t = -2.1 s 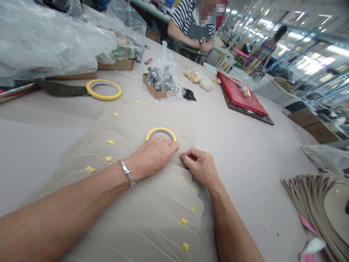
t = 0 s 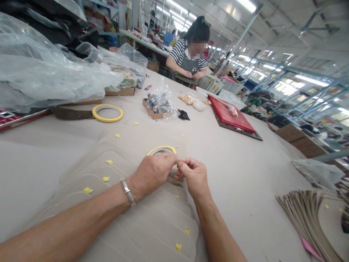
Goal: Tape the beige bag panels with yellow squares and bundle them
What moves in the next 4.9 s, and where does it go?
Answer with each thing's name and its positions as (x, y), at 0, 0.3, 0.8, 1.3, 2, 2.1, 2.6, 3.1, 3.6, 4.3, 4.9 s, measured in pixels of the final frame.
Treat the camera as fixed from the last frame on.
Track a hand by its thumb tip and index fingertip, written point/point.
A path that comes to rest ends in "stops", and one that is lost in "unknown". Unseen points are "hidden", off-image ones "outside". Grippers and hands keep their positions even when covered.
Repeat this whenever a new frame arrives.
yellow tape roll: (162, 156) (163, 156) (161, 119) (154, 135) (164, 142) (165, 143) (167, 148) (159, 144) (157, 146) (157, 146) (162, 148)
left hand: (172, 163)/(172, 167) (174, 165)/(177, 168) (169, 127)/(168, 129) (164, 141)/(163, 143) (171, 147)/(177, 141) (172, 151)/(178, 142) (174, 154)/(175, 154) (168, 154)/(167, 156) (168, 157)/(165, 160) (168, 156)/(166, 159) (170, 155)/(174, 155)
right hand: (177, 163)/(177, 166) (183, 158)/(183, 160) (179, 160)/(178, 165) (184, 158)/(184, 159) (184, 157)/(182, 155) (182, 157)/(180, 151) (180, 158)/(176, 158) (179, 152)/(179, 152) (180, 154)/(180, 160) (181, 162)/(182, 163) (178, 165)/(179, 174)

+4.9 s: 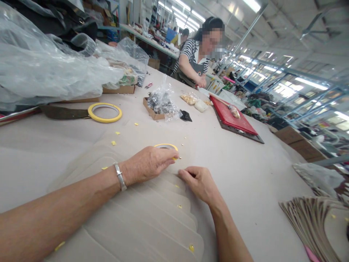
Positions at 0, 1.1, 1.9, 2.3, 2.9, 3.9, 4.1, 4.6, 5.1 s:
yellow tape roll: (165, 153) (166, 148) (159, 146) (157, 139) (158, 137) (167, 150) (169, 148) (162, 145) (164, 145)
left hand: (173, 161)/(177, 160) (175, 159)/(174, 163) (166, 158)/(169, 160) (166, 150)/(168, 150) (165, 147)/(168, 147) (179, 158)/(176, 162) (178, 156)/(177, 159) (171, 158)/(171, 158) (172, 158)/(171, 159)
right hand: (181, 171)/(182, 180) (180, 159)/(180, 162) (182, 158)/(181, 161) (181, 157)/(183, 154) (180, 172)/(180, 177) (182, 159)/(180, 161) (189, 156)/(189, 160) (184, 160)/(182, 164) (184, 162)/(182, 164)

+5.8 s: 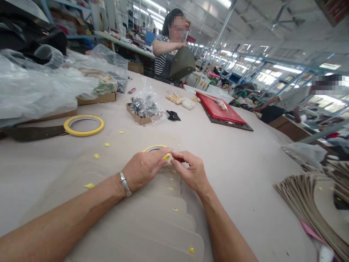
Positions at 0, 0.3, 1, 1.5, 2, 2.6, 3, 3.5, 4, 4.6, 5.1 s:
yellow tape roll: (156, 154) (159, 154) (152, 147) (152, 149) (152, 151) (152, 150) (151, 142) (159, 147) stops
left hand: (166, 160)/(173, 151) (166, 162)/(171, 154) (164, 156)/(163, 157) (161, 160)/(162, 161) (162, 163)/(161, 165) (162, 162)/(162, 164) (161, 145)/(161, 146) (166, 156)/(167, 158) (166, 155)/(171, 144) (169, 153)/(169, 154) (169, 160)/(169, 162)
right hand: (175, 161)/(172, 156) (173, 162)/(169, 162) (180, 156)/(180, 157) (182, 153)/(183, 154) (176, 157)/(177, 160) (176, 156)/(175, 159) (186, 158)/(183, 154) (185, 157)/(184, 153) (175, 156)/(171, 150) (176, 155)/(172, 156) (181, 158)/(181, 160)

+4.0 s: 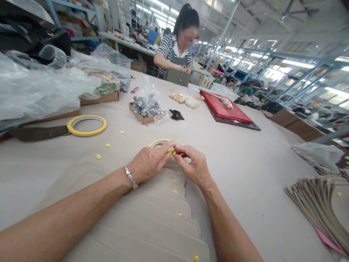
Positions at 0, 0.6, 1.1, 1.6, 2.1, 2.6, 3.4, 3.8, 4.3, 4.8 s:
left hand: (169, 156)/(174, 144) (171, 154)/(172, 154) (172, 161)/(171, 162) (170, 162)/(170, 163) (173, 161)/(173, 162) (171, 158)/(178, 147) (173, 155)/(172, 158) (172, 159)/(171, 160) stops
right hand: (177, 156)/(173, 151) (179, 156)/(175, 157) (184, 159)/(184, 160) (182, 162)/(182, 165) (181, 161)/(181, 164) (183, 156)/(180, 156) (179, 157)/(177, 159) (188, 151)/(188, 154) (184, 153)/(184, 157) (184, 154)/(183, 157)

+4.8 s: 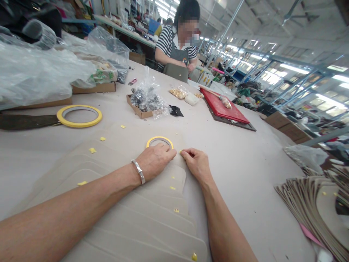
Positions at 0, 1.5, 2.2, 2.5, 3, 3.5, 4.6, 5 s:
yellow tape roll: (160, 146) (162, 143) (157, 143) (158, 138) (162, 141) (162, 142) (156, 140) (156, 139)
left hand: (171, 158)/(170, 158) (174, 152)/(171, 154) (170, 153)/(168, 154) (167, 148)/(169, 148) (169, 147)/(175, 141) (168, 150)/(174, 140) (165, 150)/(166, 151) (166, 149)/(166, 151)
right hand: (183, 152)/(181, 154) (184, 146)/(185, 148) (180, 148)/(180, 148) (182, 148)/(181, 150) (180, 152)/(178, 155) (176, 150)/(172, 149) (179, 142)/(179, 145) (179, 142)/(181, 138)

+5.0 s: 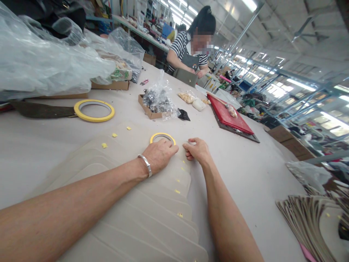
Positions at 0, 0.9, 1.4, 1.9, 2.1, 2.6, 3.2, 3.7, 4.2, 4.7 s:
yellow tape roll: (163, 141) (89, 117) outside stops
stack of beige bag panels: (131, 204) (131, 204) outside hidden hidden hidden hidden hidden hidden hidden
left hand: (173, 152)/(171, 154) (105, 135)/(114, 129) unknown
right hand: (184, 146)/(186, 142) (168, 134)/(169, 134) (150, 146)/(159, 148) (113, 226)/(141, 207) unknown

